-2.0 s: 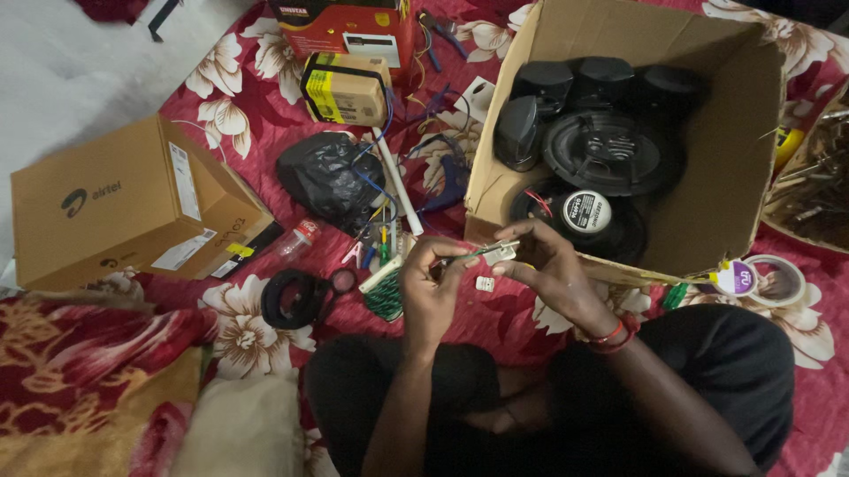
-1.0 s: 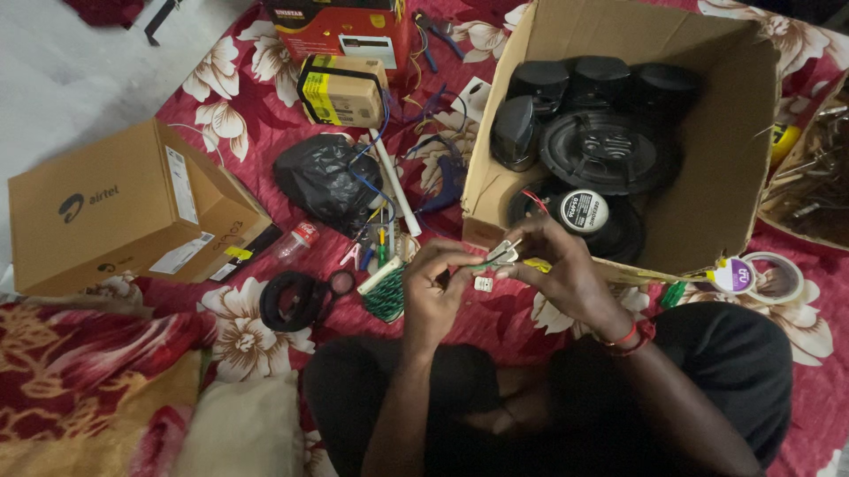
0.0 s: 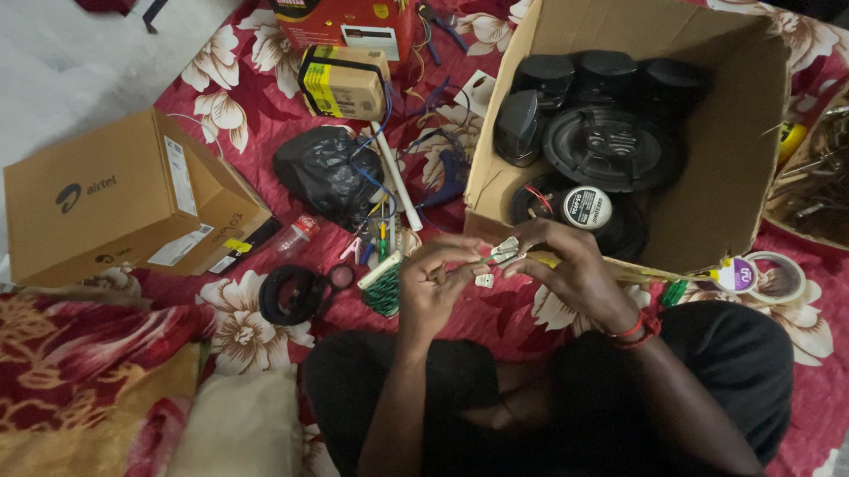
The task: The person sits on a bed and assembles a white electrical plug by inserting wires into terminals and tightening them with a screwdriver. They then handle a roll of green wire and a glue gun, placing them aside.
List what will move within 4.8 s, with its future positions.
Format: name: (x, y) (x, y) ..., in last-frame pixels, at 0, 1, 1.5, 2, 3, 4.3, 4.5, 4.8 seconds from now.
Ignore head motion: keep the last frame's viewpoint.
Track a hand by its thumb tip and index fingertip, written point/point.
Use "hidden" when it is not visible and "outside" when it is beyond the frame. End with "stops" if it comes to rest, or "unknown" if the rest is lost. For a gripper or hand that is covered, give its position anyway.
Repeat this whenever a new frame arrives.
white two-pin plug with short wires: (504, 250) (499, 253) (492, 262) (492, 264) (495, 265) stops
right hand: (511, 272)/(510, 246) (505, 274)/(512, 253) (502, 281)/(507, 262) (503, 279)/(508, 264) (503, 284)/(505, 267) (504, 299)/(510, 276) (507, 294)/(517, 268) (508, 295)/(517, 271)

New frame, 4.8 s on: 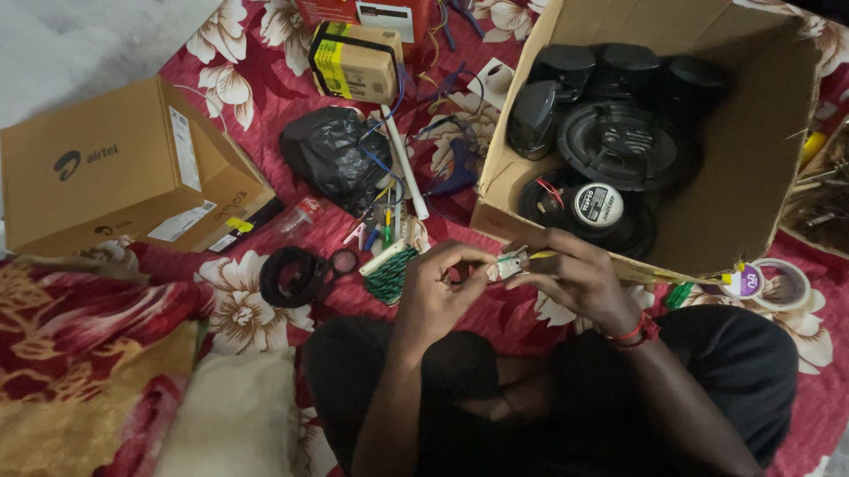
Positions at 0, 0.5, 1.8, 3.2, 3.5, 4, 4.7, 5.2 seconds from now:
left hand: (487, 270)/(491, 257) (493, 277)/(494, 252) (499, 259)/(499, 234) (503, 259)/(496, 236) (500, 254)/(497, 243) (497, 252)/(494, 240) (495, 260)/(492, 252) (495, 263)/(474, 235)
right hand: (518, 289)/(529, 265) (522, 289)/(525, 270) (530, 243)/(530, 227) (527, 250)/(513, 234) (525, 251)/(510, 237) (516, 251)/(519, 222) (509, 251)/(512, 235) (507, 271)/(490, 257)

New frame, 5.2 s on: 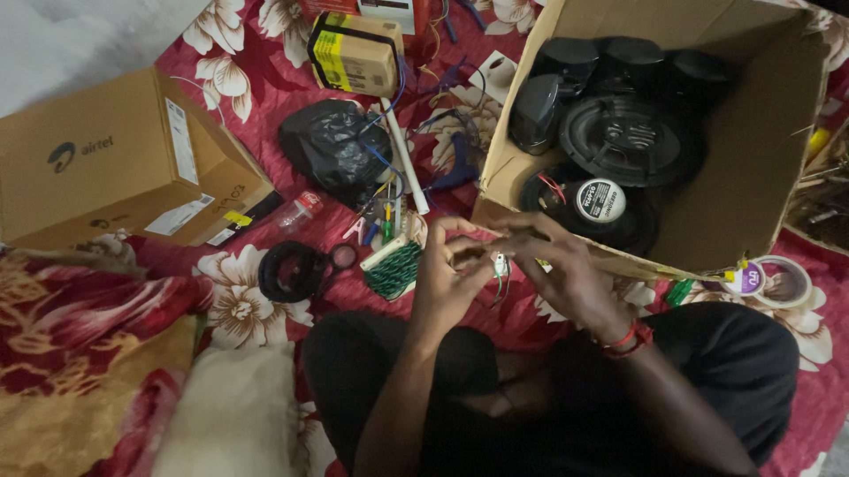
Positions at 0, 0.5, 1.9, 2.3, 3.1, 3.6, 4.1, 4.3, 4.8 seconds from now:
right hand: (506, 264)/(489, 250) (505, 259)/(488, 238) (497, 260)/(493, 232) (496, 261)/(477, 243) (501, 256)/(500, 227) (497, 249)/(506, 235) (499, 254)/(497, 242) (500, 255)/(492, 243) (508, 264)/(493, 246)

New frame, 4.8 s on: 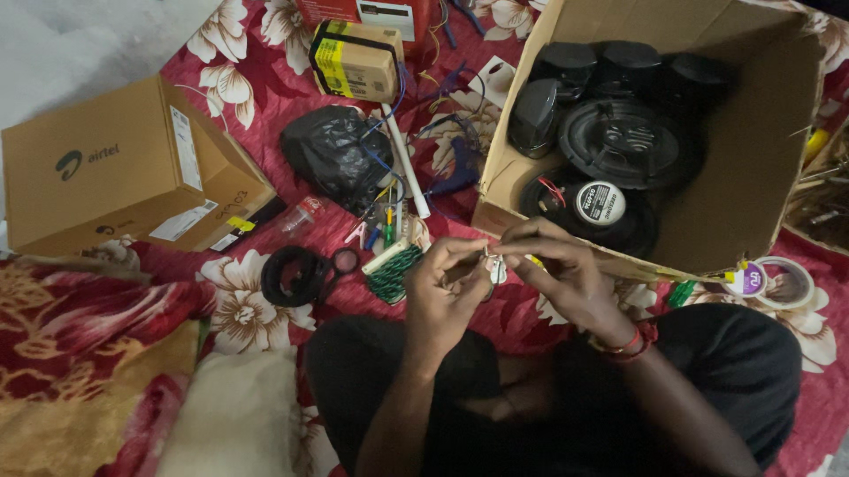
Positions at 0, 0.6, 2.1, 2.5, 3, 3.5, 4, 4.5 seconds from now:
right hand: (509, 267)/(493, 249) (506, 265)/(499, 228) (501, 270)/(494, 247) (502, 271)/(497, 243) (502, 270)/(492, 248) (496, 270)/(488, 251) (505, 253)/(491, 245) (501, 254)/(486, 262)

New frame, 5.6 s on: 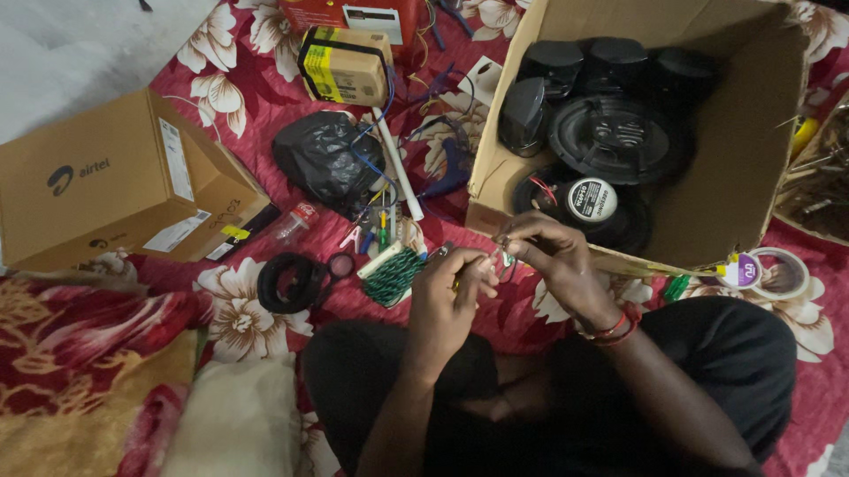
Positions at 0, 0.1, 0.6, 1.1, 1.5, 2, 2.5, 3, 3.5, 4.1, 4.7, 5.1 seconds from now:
left hand: (482, 261)/(489, 261) (482, 260)/(493, 260) (485, 264)/(497, 266) (489, 273)/(502, 274) (493, 272)/(499, 270) (486, 273)/(490, 257) (489, 276)/(492, 260) (484, 273)/(489, 261) (479, 279)/(484, 260) (474, 273)/(480, 247) (491, 259)/(489, 229) (491, 260)/(493, 229)

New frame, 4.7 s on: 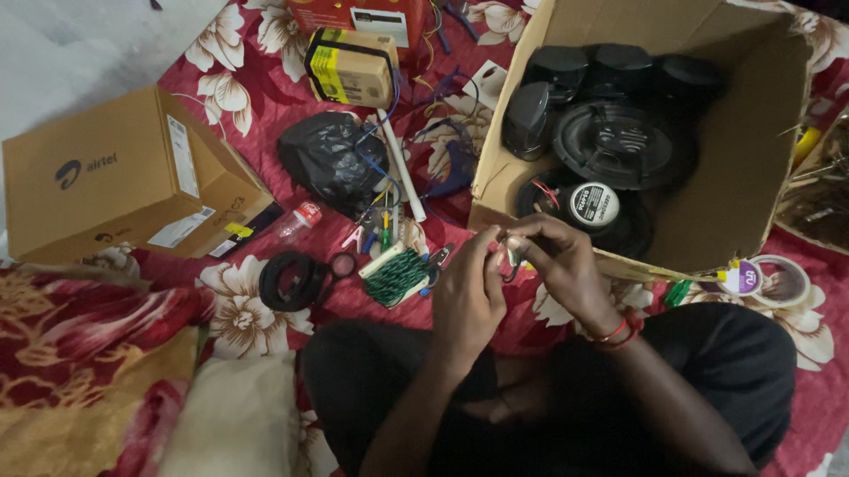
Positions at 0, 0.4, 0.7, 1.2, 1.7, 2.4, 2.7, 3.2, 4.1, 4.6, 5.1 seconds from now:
white two-pin plug with short wires: (513, 252) (509, 259) (502, 271) (495, 267) (490, 268) (490, 268) (486, 272) (486, 270) (489, 266) (492, 259) (491, 256)
left hand: (495, 258)/(494, 228) (495, 258)/(498, 228) (489, 258)/(492, 244) (484, 252)/(484, 247) (479, 252)/(477, 249) (478, 252)/(475, 250) (480, 254)/(474, 251) (474, 256)/(471, 253) (476, 255)/(469, 254) (483, 253)/(477, 251) (468, 253)/(476, 238)
right hand: (513, 244)/(508, 237) (509, 248)/(500, 241) (505, 263)/(492, 257) (505, 265)/(496, 226) (500, 266)/(491, 247) (495, 267)/(486, 245) (493, 266)/(483, 245) (497, 265)/(491, 251) (497, 266)/(509, 237) (501, 263)/(517, 243) (505, 257)/(524, 237)

